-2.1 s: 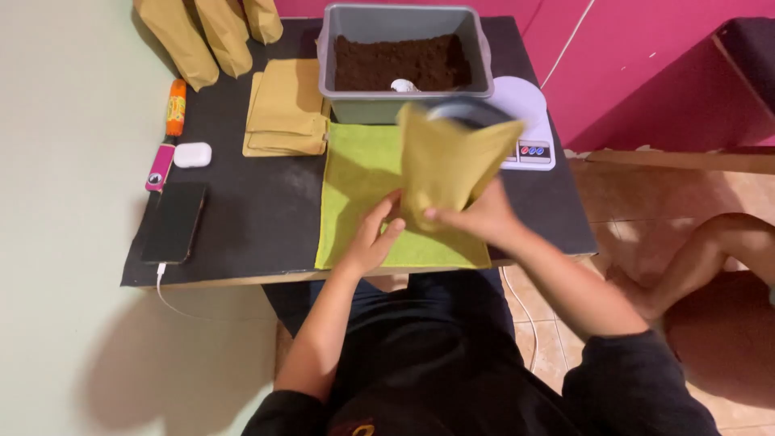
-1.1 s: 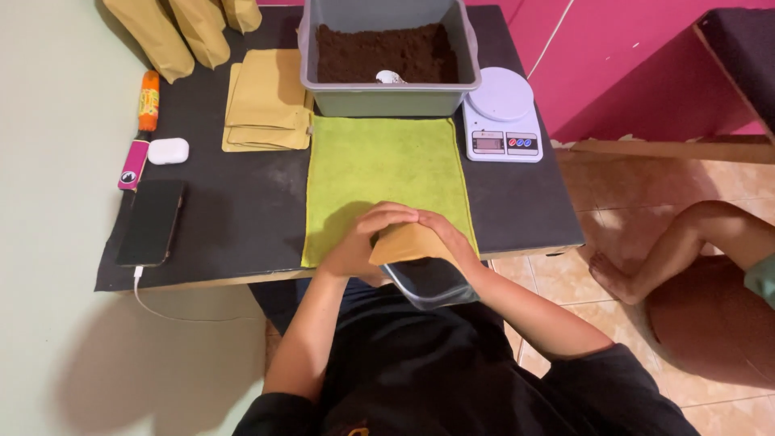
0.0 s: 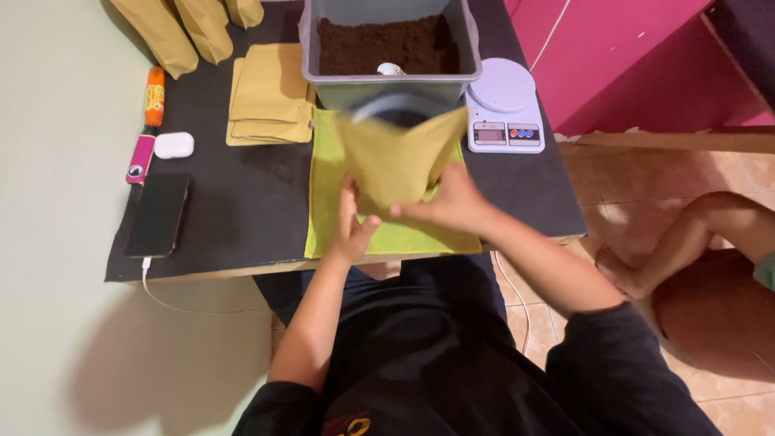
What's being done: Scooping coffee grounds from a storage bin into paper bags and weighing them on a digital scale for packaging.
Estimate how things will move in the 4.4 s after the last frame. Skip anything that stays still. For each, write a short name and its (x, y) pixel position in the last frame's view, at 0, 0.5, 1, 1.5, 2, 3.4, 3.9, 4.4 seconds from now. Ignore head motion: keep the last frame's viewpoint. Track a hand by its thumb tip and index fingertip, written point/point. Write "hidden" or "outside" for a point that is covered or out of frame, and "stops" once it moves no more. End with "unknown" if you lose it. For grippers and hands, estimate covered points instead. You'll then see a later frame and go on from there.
tan foil-lined paper pouch: (397, 155) (428, 222) (443, 123) (432, 208) (425, 264) (418, 195) (537, 45) (534, 31)
left hand: (387, 217)/(356, 167) (415, 258)/(402, 190) (376, 211)/(369, 174) (415, 245)/(400, 195) (418, 263)/(417, 221) (387, 209)/(385, 212) (404, 217)/(407, 205) (406, 228)/(408, 212)
right hand: (396, 210)/(404, 175) (433, 256)/(446, 171) (410, 197)/(423, 134) (428, 262)/(431, 210) (433, 230)/(415, 220) (447, 200)/(454, 205) (579, 32)/(577, 42) (607, 226)/(611, 229)

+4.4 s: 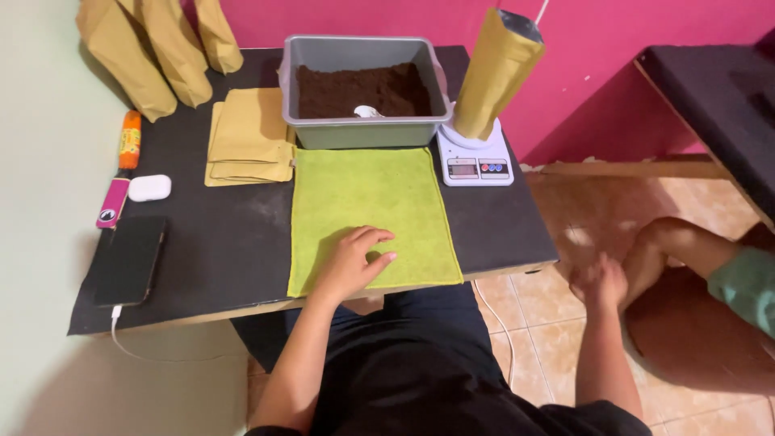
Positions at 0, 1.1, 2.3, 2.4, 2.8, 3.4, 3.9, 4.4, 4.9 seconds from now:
left hand: (391, 256)/(393, 241) (422, 261)/(412, 219) (387, 233)/(373, 204) (387, 233)/(372, 203) stops
right hand: (578, 246)/(583, 249) (428, 327)/(426, 324) (550, 69)/(571, 35) (588, 54)/(624, 20) (537, 158)/(534, 167) (510, 126)/(500, 124) (495, 141)/(504, 147) (495, 140)/(499, 139) (494, 141)/(498, 140)

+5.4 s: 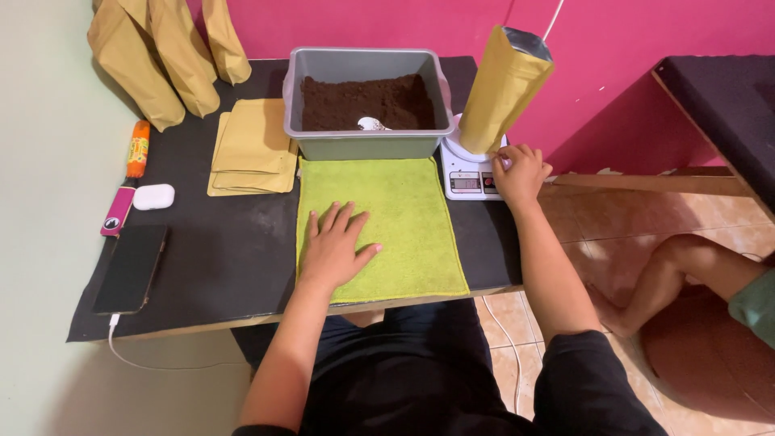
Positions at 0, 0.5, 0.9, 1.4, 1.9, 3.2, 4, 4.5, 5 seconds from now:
tan foil-lined paper pouch: (504, 90) (504, 90) (501, 93) (526, 93) (413, 268) (407, 333) (247, 289) (374, 391) (374, 398)
left hand: (379, 245)/(366, 216) (380, 247)/(366, 218) (380, 248)/(367, 215) (381, 247)/(368, 214) (406, 316)/(394, 245) (377, 310)/(393, 267) (211, 274)/(169, 234) (334, 323)/(326, 283) (327, 331)/(324, 292)
right hand: (495, 157)/(499, 157) (532, 112)/(538, 108) (528, 51)/(543, 30) (541, 57)/(547, 66) (432, 303)/(437, 295) (403, 307)/(403, 275) (398, 311)/(399, 281) (400, 304)/(399, 281) (401, 302)/(398, 282)

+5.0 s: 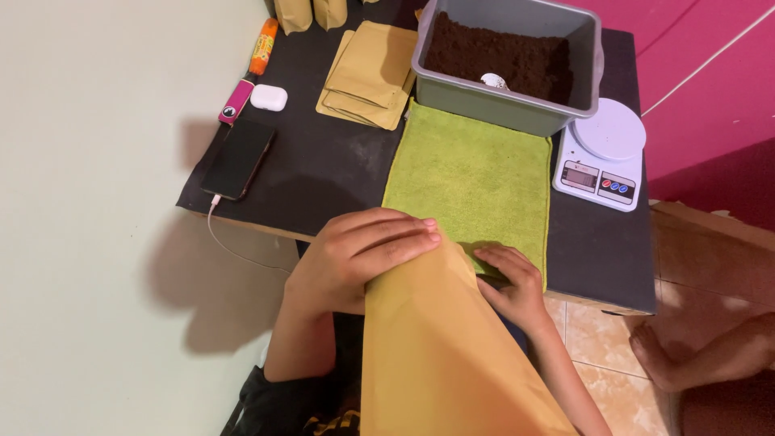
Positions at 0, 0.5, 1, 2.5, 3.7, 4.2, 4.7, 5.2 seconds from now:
tan foil-lined paper pouch: (448, 357) (456, 304) (474, 240) (552, 127) (631, 75) (502, 174) (713, 74) (502, 171)
left hand: (428, 279)/(440, 240) (418, 244)/(421, 193) (451, 237)/(464, 192) (518, 192)/(495, 155) (691, 119)/(633, 52) (489, 221)/(470, 184) (574, 192)/(560, 94) (491, 226)/(475, 189)
right hand: (473, 274)/(477, 254) (476, 269)/(475, 254) (482, 282)/(492, 269) (506, 188)/(539, 151) (641, 121)/(669, 85) (484, 219)/(499, 178) (595, 162)/(643, 114) (480, 220)/(496, 186)

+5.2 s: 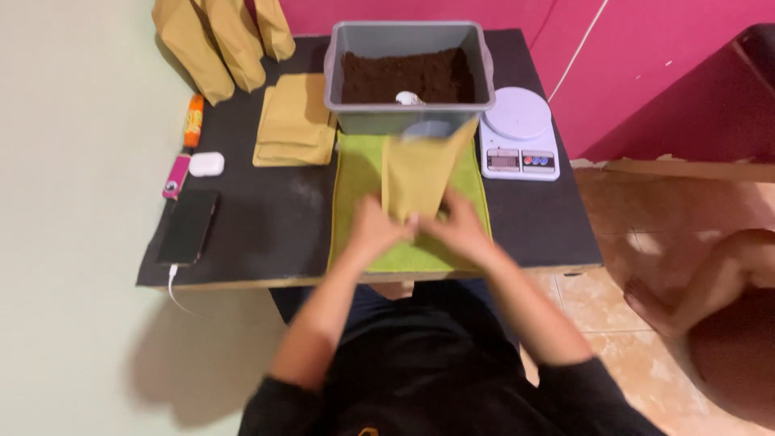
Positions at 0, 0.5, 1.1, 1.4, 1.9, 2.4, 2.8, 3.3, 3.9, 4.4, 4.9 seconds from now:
tan foil-lined paper pouch: (420, 170) (479, 69) (444, 79) (441, 134) (438, 202) (497, 72) (427, 203) (519, 110) (441, 162) (423, 182) (441, 286)
left hand: (424, 220)/(404, 192) (470, 172)/(436, 120) (453, 164)/(420, 132) (535, 15)/(459, 75) (440, 250)/(418, 227) (565, 105)/(473, 37) (426, 257)/(400, 223) unknown
right hand: (413, 218)/(421, 184) (447, 174)/(465, 117) (441, 158)/(445, 118) (468, 117)/(476, 76) (437, 243)/(440, 218) (531, 62)/(557, 20) (434, 257)/(449, 213) (492, 140)/(532, 143) (435, 221)/(445, 196) (430, 249)/(451, 183) (439, 268)/(436, 228)

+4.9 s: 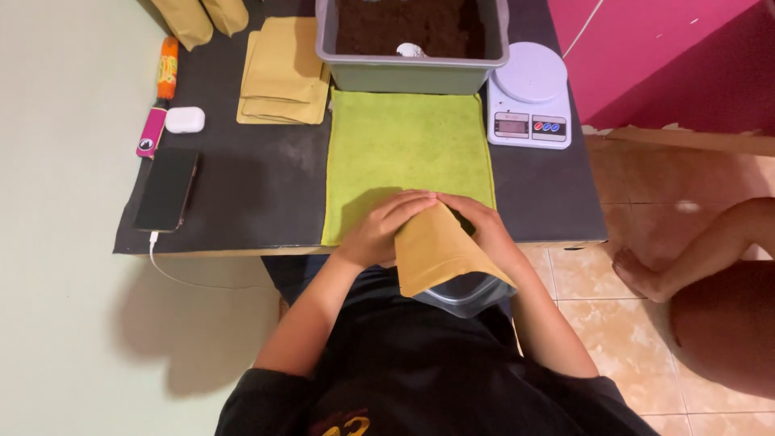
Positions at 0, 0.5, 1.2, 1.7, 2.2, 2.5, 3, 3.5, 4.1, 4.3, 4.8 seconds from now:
tan foil-lined paper pouch: (442, 257) (443, 246) (435, 181) (436, 181) (435, 185) (433, 187) (432, 182) (432, 182) (434, 190) (434, 190) (432, 201)
left hand: (431, 233)/(436, 203) (419, 230)/(431, 195) (432, 202)/(410, 152) (429, 164)/(419, 134) (444, 159)/(415, 121) (445, 159)/(415, 134) (408, 156)/(380, 127) (409, 159)/(363, 132) (407, 238)/(393, 182) (414, 216)/(401, 169) (403, 170)/(406, 159)
right hand: (440, 237)/(438, 196) (441, 230)/(439, 198) (461, 201)/(470, 172) (476, 154)/(482, 147) (456, 157)/(472, 132) (452, 156)/(485, 111) (476, 153)/(514, 111) (483, 151)/(525, 121) (460, 230)/(469, 192) (463, 214)/(483, 165) (418, 173)/(409, 143)

